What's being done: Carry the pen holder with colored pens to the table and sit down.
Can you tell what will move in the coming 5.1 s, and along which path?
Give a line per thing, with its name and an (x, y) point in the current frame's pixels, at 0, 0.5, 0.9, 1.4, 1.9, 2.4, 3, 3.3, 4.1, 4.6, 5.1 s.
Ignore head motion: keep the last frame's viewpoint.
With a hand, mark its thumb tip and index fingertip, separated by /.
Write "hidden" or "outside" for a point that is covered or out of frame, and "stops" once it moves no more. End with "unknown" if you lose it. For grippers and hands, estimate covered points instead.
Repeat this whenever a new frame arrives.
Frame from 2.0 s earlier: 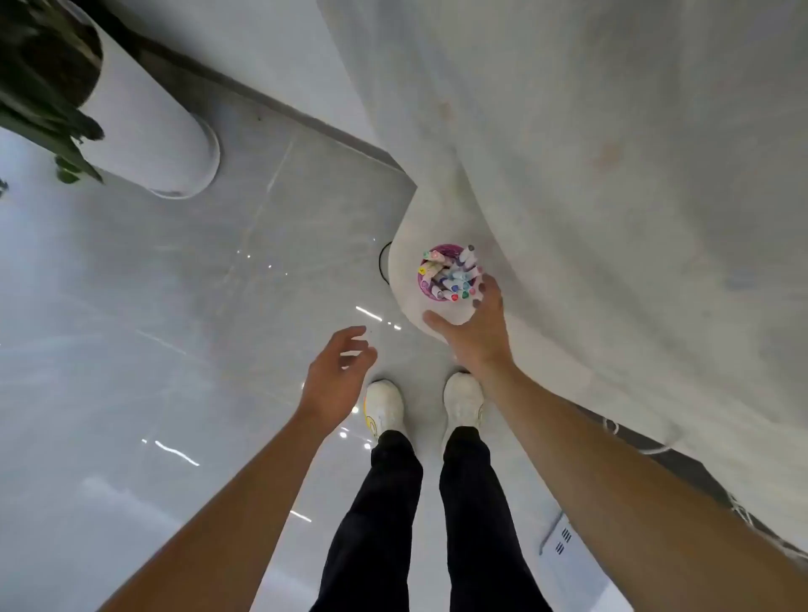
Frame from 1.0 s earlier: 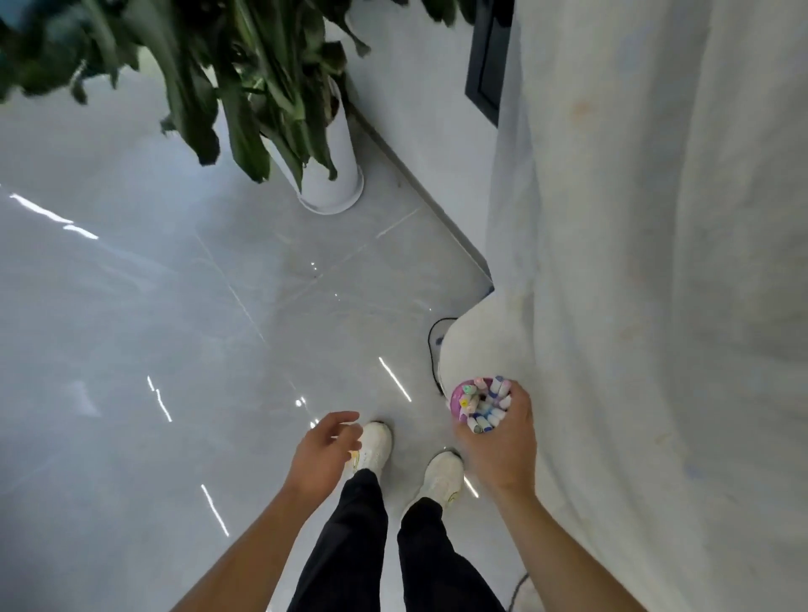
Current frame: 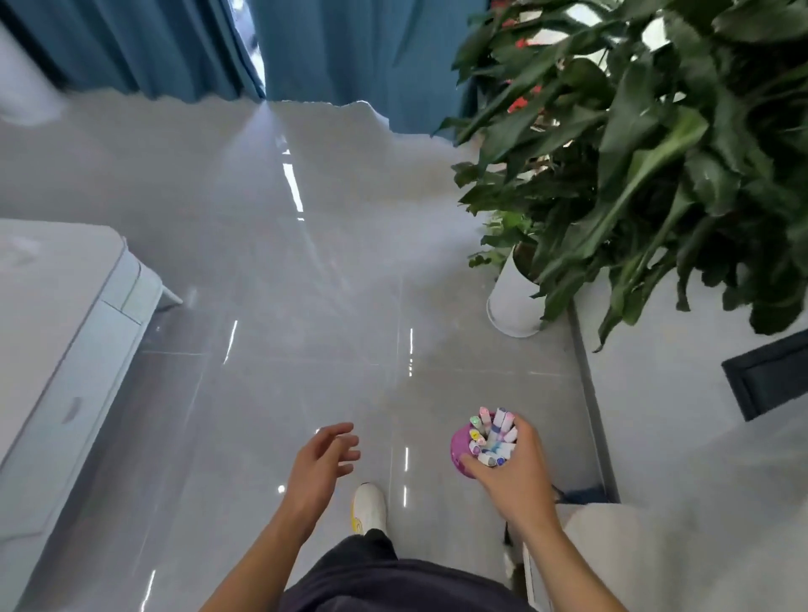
purple pen holder: (473, 448) (385, 334) (365, 231) (335, 148) (257, 86) (205, 33) (165, 8) (126, 6) outside outside outside
bunch of white colored pens: (492, 437) (399, 318) (374, 217) (344, 137) (264, 78) (209, 25) (167, 1) (129, 0) outside outside outside
left hand: (350, 439)/(356, 429) (275, 353)/(284, 345) (273, 262)/(276, 258) (261, 183)/(260, 181) (196, 114)/(197, 115) (163, 78)/(164, 79) (127, 40)/(127, 46) (86, 42)/(86, 44) outside outside outside
right hand: (458, 456)/(496, 416) (375, 341)/(401, 304) (358, 239)/(375, 210) (330, 158)/(347, 128) (253, 95)/(267, 78) (204, 44)/(208, 22) (163, 14)/(167, 2) (127, 14)/outside outside outside outside

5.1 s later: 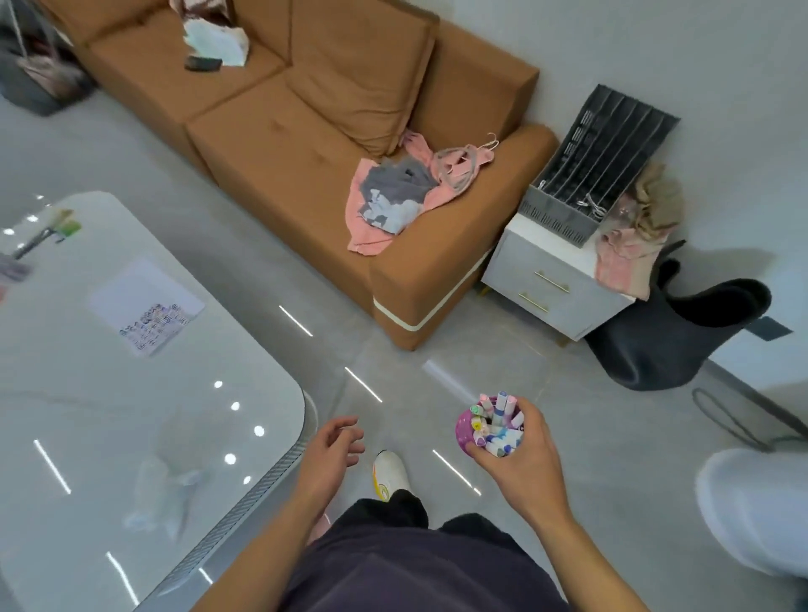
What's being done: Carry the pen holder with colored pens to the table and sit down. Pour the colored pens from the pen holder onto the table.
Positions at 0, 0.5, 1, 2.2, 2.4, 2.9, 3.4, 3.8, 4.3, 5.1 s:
purple pen holder: (481, 430) (415, 283) (342, 205) (129, 162) (120, 162) (127, 188) (146, 217) (165, 266) (184, 308) (203, 306)
bunch of white colored pens: (496, 424) (428, 279) (349, 203) (131, 159) (118, 160) (122, 185) (142, 216) (160, 265) (185, 309) (189, 304)
left hand: (356, 434)/(360, 424) (317, 343)/(320, 335) (275, 289)/(274, 286) (141, 236)/(137, 238) (155, 229)/(152, 233) (175, 240)/(171, 246) (186, 250)/(183, 255) (188, 264)/(174, 284) (202, 302)/(189, 320) (205, 303)/(199, 321)
right hand: (466, 443)/(502, 403) (405, 298)/(426, 258) (342, 222)/(342, 192) (148, 173)/(116, 156) (142, 170)/(104, 162) (149, 190)/(106, 191) (164, 215)/(127, 222) (178, 262)/(143, 274) (199, 300)/(165, 316) (211, 303)/(166, 323)

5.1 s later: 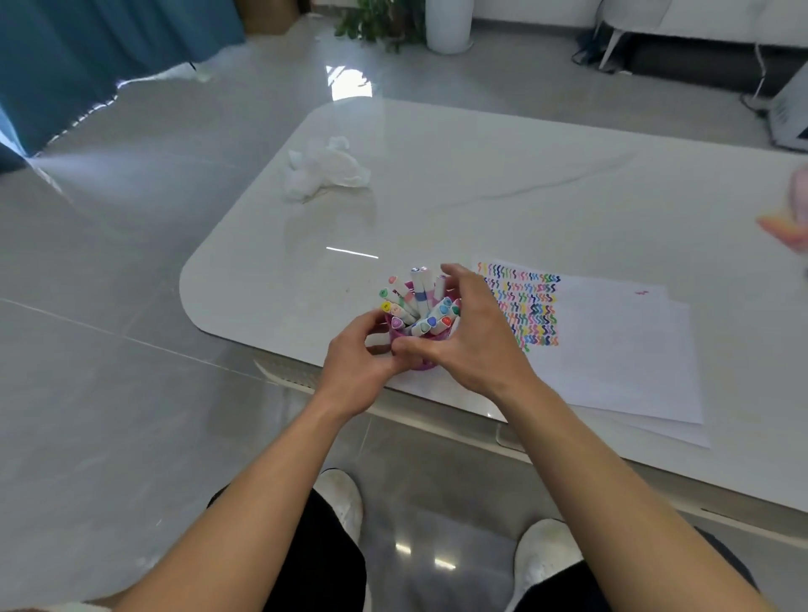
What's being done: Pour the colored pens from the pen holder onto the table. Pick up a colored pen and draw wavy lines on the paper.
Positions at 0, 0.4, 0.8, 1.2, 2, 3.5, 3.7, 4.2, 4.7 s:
purple pen holder: (418, 341) (399, 336) (369, 326) (366, 320) (361, 280) (346, 268) stops
bunch of white colored pens: (420, 308) (392, 298) (356, 280) (354, 269) (460, 295) (422, 286) stops
left hand: (426, 354)/(408, 316) (413, 348)/(400, 315) (386, 325)/(366, 293) (387, 325)/(359, 285) (375, 305)/(344, 258) (363, 298)/(320, 243) (393, 323)/(382, 267) (432, 350)/(435, 334) (433, 347)/(436, 339)
right hand: (393, 346)/(442, 268) (355, 319)/(394, 250) (340, 278)/(359, 269) (347, 258)/(356, 254) (501, 252)/(493, 263) (513, 291)/(506, 276) (533, 336)/(528, 321) (529, 392)/(528, 371) (530, 386)/(530, 357)

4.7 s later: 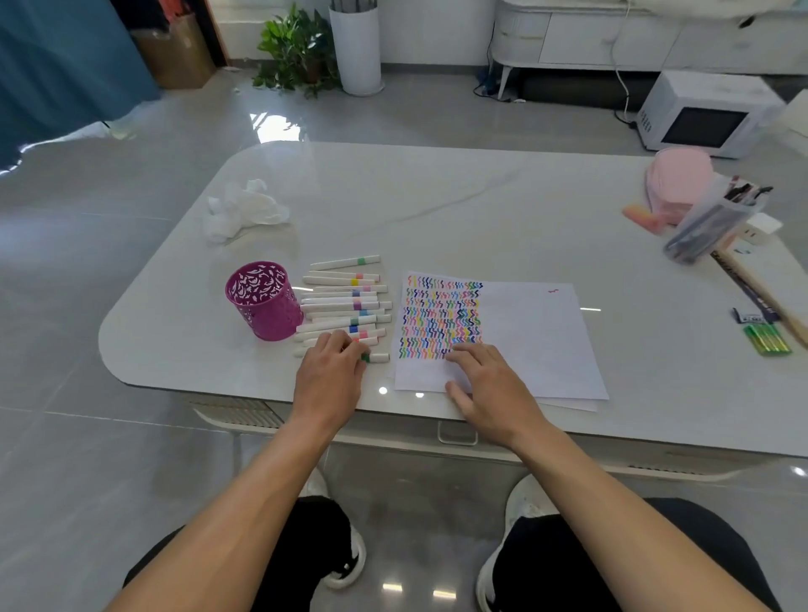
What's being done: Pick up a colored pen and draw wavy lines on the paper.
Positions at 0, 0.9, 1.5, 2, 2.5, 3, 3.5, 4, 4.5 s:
white pen with teal-green band: (360, 357) (437, 334) (454, 368) (461, 380) (500, 352) (517, 351) (496, 355) stops
left hand: (361, 360)/(363, 352) (428, 324)/(424, 315) (442, 360)/(441, 382) (445, 365)/(447, 387) (434, 344)/(434, 351) (440, 352)/(446, 346) (443, 355)/(454, 352) stops
right hand: (451, 380)/(449, 355) (426, 346)/(435, 331) (445, 368)/(458, 375) (448, 377)/(466, 386) (488, 345)/(491, 334) (497, 329)/(481, 349) (476, 340)/(489, 348) stops

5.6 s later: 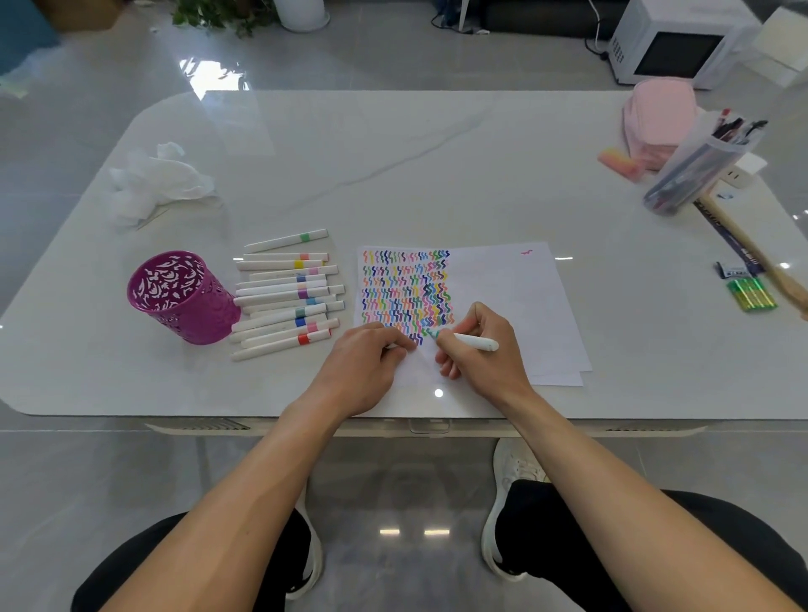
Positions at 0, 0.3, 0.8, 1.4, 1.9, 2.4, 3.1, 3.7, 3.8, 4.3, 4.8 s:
white pen with teal-green band: (465, 339) (470, 338) (505, 324) (469, 311) (440, 324) (436, 325) (270, 274) (155, 274) (168, 280) (189, 288) (189, 288)
left hand: (400, 339)/(412, 337) (400, 339)/(410, 338) (400, 339)/(412, 336) (402, 323)/(403, 316) (396, 334)/(403, 328) (391, 331)/(397, 327) (250, 278)/(245, 267) (155, 278)/(134, 253) (168, 281)/(149, 259) (198, 294)/(163, 262) (307, 337)/(316, 327)
right hand: (442, 332)/(460, 339) (446, 332)/(465, 339) (498, 299)/(488, 320) (454, 306)/(446, 311) (435, 319)/(435, 325) (431, 324)/(430, 327) (428, 340)/(435, 337) (425, 344)/(430, 342) (425, 344)/(430, 342) (424, 344)/(429, 340) (421, 343)/(425, 328)

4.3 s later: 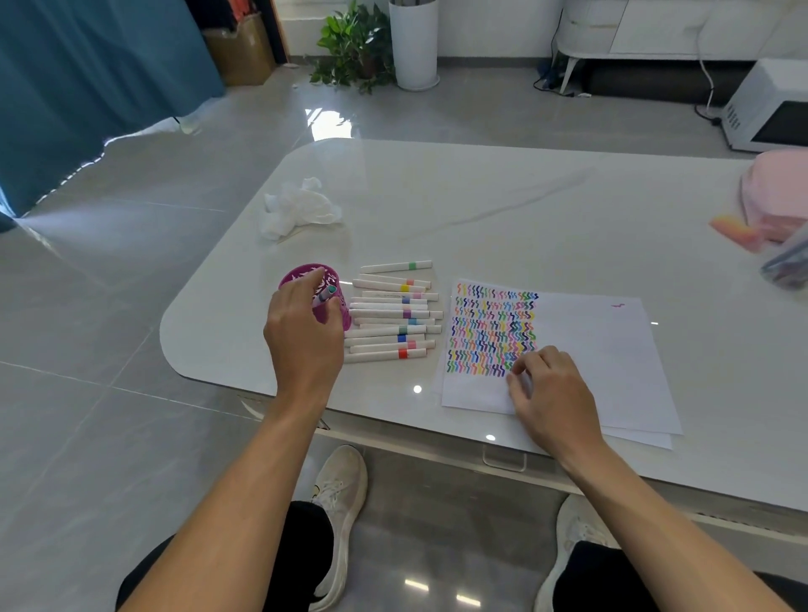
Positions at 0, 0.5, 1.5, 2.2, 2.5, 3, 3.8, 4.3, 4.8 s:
white pen with red band: (385, 355) (385, 355) (428, 328) (501, 363) (508, 367) (512, 372) (518, 378) (544, 353) (564, 369)
left hand: (338, 299)/(317, 270) (412, 351)/(420, 344) (445, 329)/(441, 327) (476, 353)/(474, 345) (484, 366)/(485, 356) (492, 365)/(495, 360) (495, 363)/(500, 368) (478, 348)/(480, 343) (485, 373)/(488, 352)
right hand: (513, 377)/(519, 375) (512, 375)/(517, 362) (531, 375)/(532, 355) (507, 372)/(515, 360) (514, 373)/(519, 361) (501, 373)/(503, 365) (499, 374)/(518, 388) (543, 353)/(530, 335) (542, 347)/(533, 358)

